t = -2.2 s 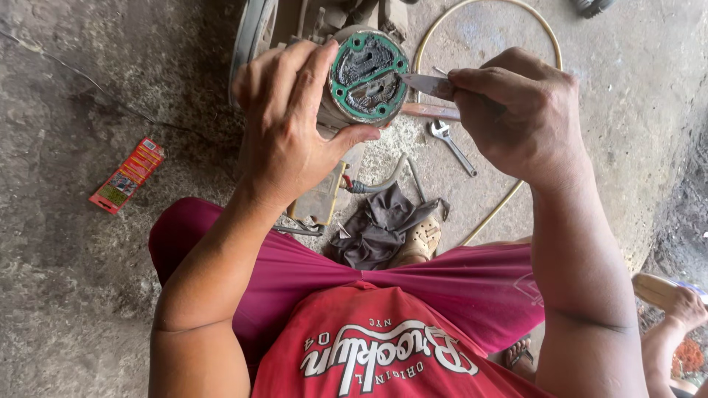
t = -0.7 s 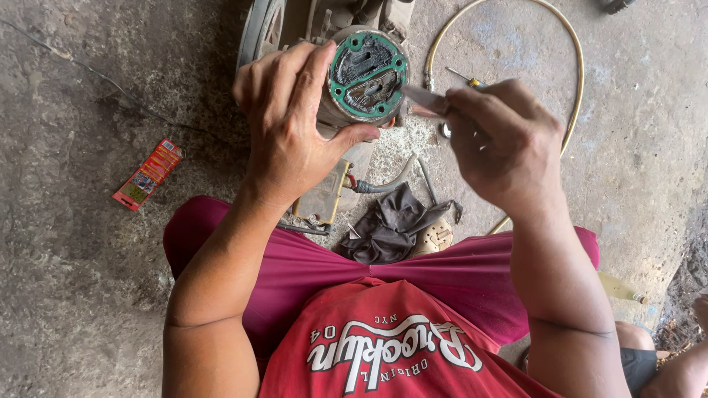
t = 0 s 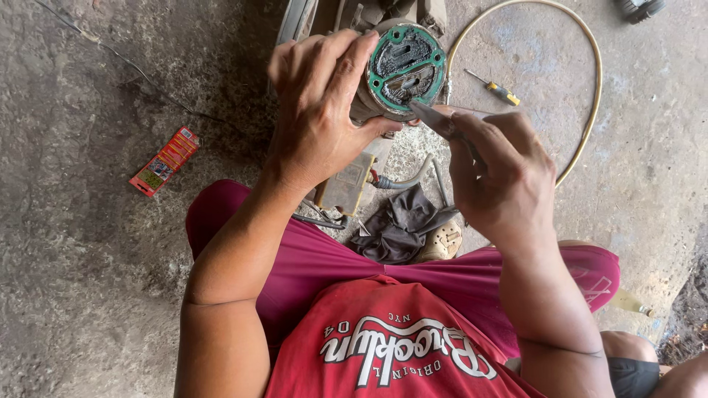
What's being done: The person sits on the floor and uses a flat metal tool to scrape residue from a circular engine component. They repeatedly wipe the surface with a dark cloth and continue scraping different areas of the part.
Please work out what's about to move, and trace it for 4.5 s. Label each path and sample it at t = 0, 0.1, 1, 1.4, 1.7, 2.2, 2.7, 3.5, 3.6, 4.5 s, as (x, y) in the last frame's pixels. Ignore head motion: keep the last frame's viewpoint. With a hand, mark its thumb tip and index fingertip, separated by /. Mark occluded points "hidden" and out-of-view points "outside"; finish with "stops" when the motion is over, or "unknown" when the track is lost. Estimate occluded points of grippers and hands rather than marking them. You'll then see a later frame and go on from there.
flat metal scraper blade: (440, 123) (430, 126) (392, 124) (393, 122) (417, 117) (437, 115) (437, 95) (466, 87) (468, 91) (432, 109)
left hand: (399, 132)/(368, 38) (392, 131)/(359, 39) (376, 141)/(337, 40) (386, 138)/(347, 37) (387, 139)/(355, 43) (391, 140)/(361, 47) (395, 137)/(366, 44) (400, 129)/(374, 34) (401, 130)/(374, 34) (409, 128)/(377, 32)
right hand: (456, 140)/(457, 123) (442, 143)/(443, 126) (405, 145)/(406, 123) (411, 141)/(409, 123) (439, 135)/(437, 115) (457, 126)/(456, 112) (466, 96)/(454, 89) (492, 109)/(487, 100) (486, 109)/(482, 99) (455, 117)/(456, 102)

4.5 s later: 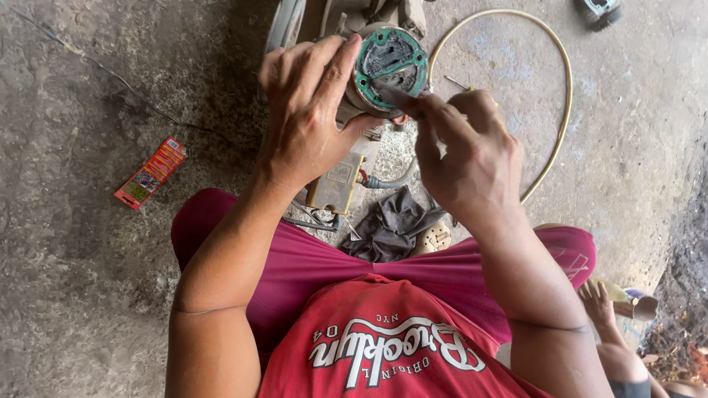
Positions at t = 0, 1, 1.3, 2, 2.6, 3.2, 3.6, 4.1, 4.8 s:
flat metal scraper blade: (407, 104) (403, 88) (403, 73) (430, 78) (524, 152) (553, 176) (602, 215) (549, 308) (552, 9)
dark gray cloth: (393, 226) (393, 226) (393, 226) (393, 226) (393, 226) (414, 230) (500, 222) (407, 240) (17, 123)
left hand: (388, 124)/(351, 37) (381, 129)/(346, 36) (379, 129)/(345, 42) (392, 124)/(367, 39) (447, 231)/(466, 202) (455, 190)/(448, 185) (546, 217)/(549, 214) (529, 314)/(524, 294) outside
right hand: (429, 110)/(428, 96) (427, 96)/(419, 85) (434, 66)/(422, 64) (456, 64)/(446, 60) (541, 147)/(533, 143) (569, 179)/(567, 175) (618, 223)/(621, 223) (615, 340)/(579, 305) (581, 23)/(566, 13)

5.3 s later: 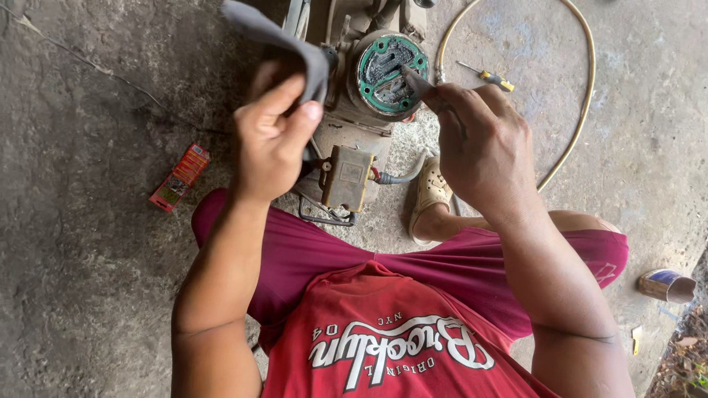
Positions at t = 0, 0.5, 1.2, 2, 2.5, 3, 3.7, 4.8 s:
flat metal scraper blade: (423, 88) (401, 98) (408, 66) (409, 92) (469, 87) (506, 97) (516, 103) (509, 105)
dark gray cloth: (290, 53) (302, 64) (299, 60) (307, 44) (322, 57) (344, 48) (363, 47) (339, 55)
left hand: (313, 105)/(322, 76) (350, 113)/(356, 66) (356, 111)/(355, 68) (346, 108)/(360, 61) (377, 92)/(405, 59) (347, 86)/(376, 50) (374, 88)/(395, 72) (350, 92)/(388, 67)
right hand: (444, 109)/(434, 91) (418, 119)/(411, 96) (432, 74)/(421, 63) (430, 103)/(422, 89) (487, 96)/(483, 87) (526, 111)/(523, 97) (530, 113)/(531, 94) (521, 111)/(521, 95)

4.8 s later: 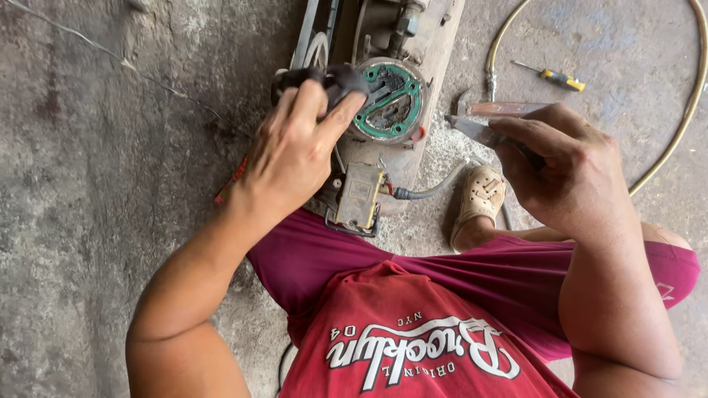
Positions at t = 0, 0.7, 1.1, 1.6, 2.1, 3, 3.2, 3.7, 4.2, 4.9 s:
flat metal scraper blade: (481, 133) (488, 130) (460, 127) (478, 122) (481, 126) (423, 83) (402, 86) (395, 100) (381, 112) (499, 116)
dark gray cloth: (330, 82) (360, 70) (353, 72) (375, 68) (373, 66) (258, 111) (188, 106) (260, 159) (312, 104) (325, 88)
left hand: (326, 120)/(361, 95) (342, 104)/(384, 84) (342, 100)/(381, 89) (343, 102)/(391, 89) (342, 100)/(391, 73) (224, 105)/(220, 80) (194, 129)/(216, 102) (225, 135)/(244, 117) (305, 98)/(317, 89) (350, 145)/(357, 146)
right hand: (497, 139)/(492, 122) (506, 142)/(499, 122) (477, 140)/(469, 122) (499, 139)/(495, 122) (501, 140)/(494, 123) (445, 85)/(432, 82) (437, 97)/(421, 83) (424, 91)/(409, 81) (401, 117)/(391, 107) (524, 127)/(515, 117)

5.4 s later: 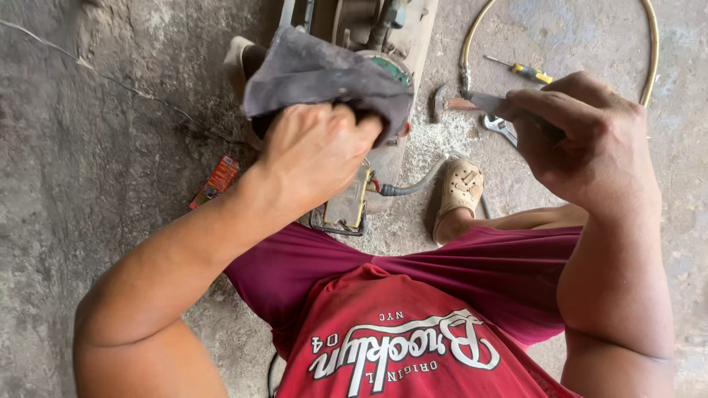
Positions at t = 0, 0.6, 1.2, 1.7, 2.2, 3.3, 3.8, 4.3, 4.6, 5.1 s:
flat metal scraper blade: (494, 106) (522, 104) (489, 108) (497, 111) (488, 115) (481, 113) (484, 110) (472, 141) (469, 147) (463, 136)
dark gray cloth: (323, 80) (304, 119) (325, 100) (313, 105) (301, 108) (316, 85) (325, 106) (320, 111) (317, 113) (282, 134)
left hand: (342, 142)/(345, 142) (326, 138)/(343, 119) (333, 166)/(325, 163) (309, 157)/(322, 150) (297, 157)/(307, 150) (315, 146)/(313, 148) (355, 117)/(353, 113) unknown
right hand: (520, 111)/(512, 102) (541, 126)/(535, 97) (516, 122)/(505, 106) (520, 121)/(516, 104) (513, 125)/(502, 106) (502, 122)/(491, 102) (502, 132)/(491, 106) (485, 156)/(481, 140) (487, 159)/(478, 140) (487, 142)/(474, 127)

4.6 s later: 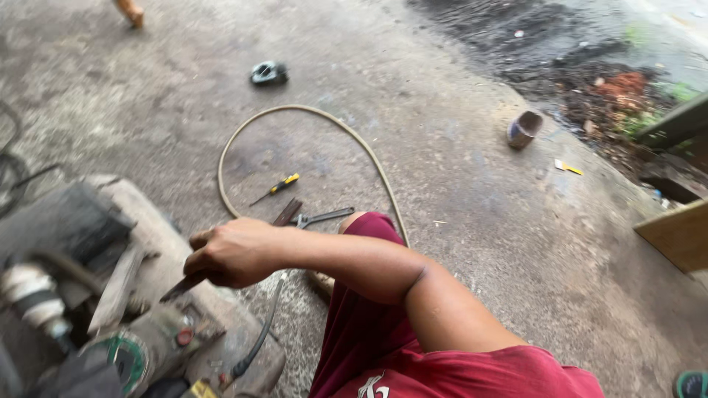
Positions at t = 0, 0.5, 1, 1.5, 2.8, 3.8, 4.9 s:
flat metal scraper blade: (186, 285) (172, 286) (161, 274) (161, 278) (173, 280) hidden (138, 342)
dark gray cloth: (77, 380) outside (53, 396) (58, 379) (69, 372) outside outside
left hand: (96, 371)/(99, 369) outside outside outside outside outside outside
right hand: (206, 277)/(188, 276) (187, 274)/(170, 278) (184, 263)/(161, 264) (181, 267)/(158, 268) (192, 270)/(171, 272) outside (158, 339)/(142, 334)

